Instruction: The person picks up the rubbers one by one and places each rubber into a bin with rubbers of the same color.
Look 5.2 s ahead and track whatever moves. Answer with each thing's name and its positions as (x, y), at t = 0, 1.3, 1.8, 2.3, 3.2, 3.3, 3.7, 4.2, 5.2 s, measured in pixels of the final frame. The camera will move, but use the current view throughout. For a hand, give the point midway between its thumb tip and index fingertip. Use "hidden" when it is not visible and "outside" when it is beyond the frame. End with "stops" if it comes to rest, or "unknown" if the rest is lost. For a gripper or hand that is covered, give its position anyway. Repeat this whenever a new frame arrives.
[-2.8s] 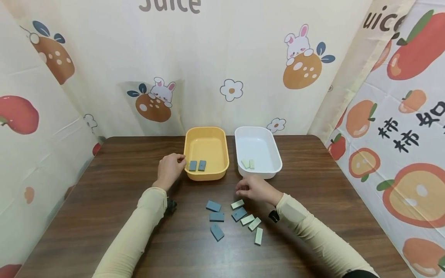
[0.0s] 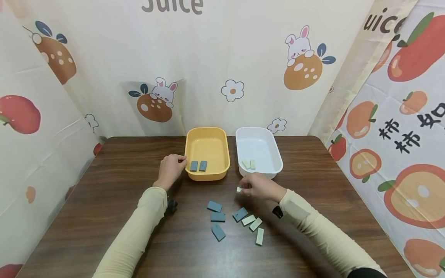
light green rubber: (241, 189) (246, 175) (251, 169) (256, 165) (260, 161) (260, 160) (258, 163) (258, 164) (248, 165)
right hand: (240, 193) (246, 178) (250, 171) (255, 166) (262, 161) (261, 161) (261, 163) (262, 164) (256, 162)

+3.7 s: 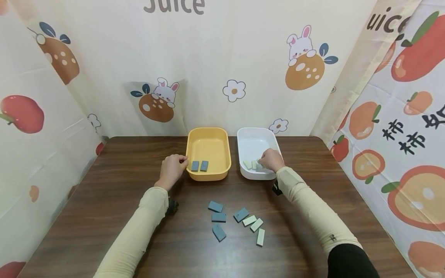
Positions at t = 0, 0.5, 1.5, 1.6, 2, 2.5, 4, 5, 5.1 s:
light green rubber: (259, 163) (259, 164) (249, 165) stops
right hand: (262, 164) (264, 164) (257, 162) (257, 162) (259, 159) (265, 155) (284, 161) (284, 164) (284, 164)

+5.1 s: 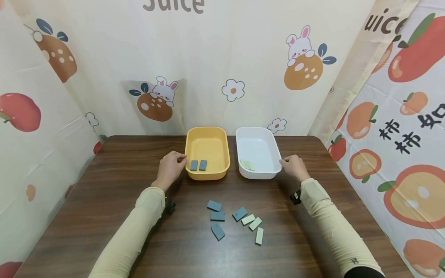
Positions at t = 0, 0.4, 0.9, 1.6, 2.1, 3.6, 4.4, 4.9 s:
left hand: (185, 158) (188, 159) (193, 161) (199, 166) (203, 169) (219, 198) (215, 210) (216, 208)

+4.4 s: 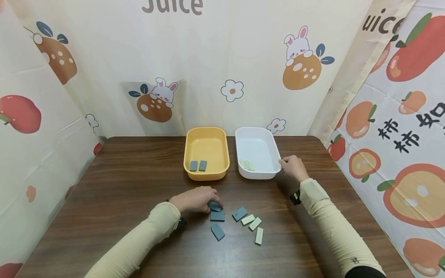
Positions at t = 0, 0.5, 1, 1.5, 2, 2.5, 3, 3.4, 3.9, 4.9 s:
blue-gray rubber: (214, 206) (215, 206) (215, 202) (215, 193) (213, 178) (208, 165) (206, 161) (206, 161) (208, 163) hidden
left hand: (215, 210) (216, 208) (216, 206) (218, 197) (217, 181) (210, 166) (208, 162) (208, 163) (209, 165) (208, 167)

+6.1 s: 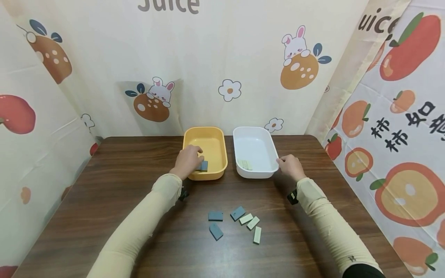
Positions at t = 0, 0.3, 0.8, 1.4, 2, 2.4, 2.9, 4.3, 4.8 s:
left hand: (201, 155) (199, 154) (195, 155) (191, 155) (187, 155) (185, 156) stops
right hand: (280, 165) (280, 165) (280, 165) (280, 164) (279, 164) (279, 163) (280, 163) (281, 159) (272, 158)

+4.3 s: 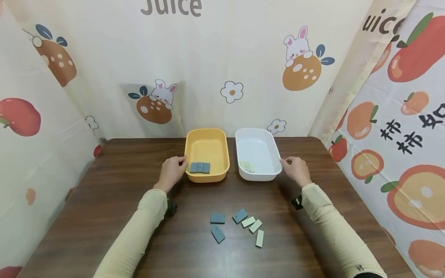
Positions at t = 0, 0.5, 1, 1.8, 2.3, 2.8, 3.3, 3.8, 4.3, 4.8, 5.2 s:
light green rubber: (248, 222) (248, 222) (248, 222) (248, 222) (248, 222) (247, 223) (247, 222) (247, 221) (248, 216) (252, 203) (254, 193)
right hand: (283, 162) (275, 162) (260, 178) (251, 201) (250, 216) (248, 227) (249, 226) (249, 225) (251, 220) (255, 207) (256, 197)

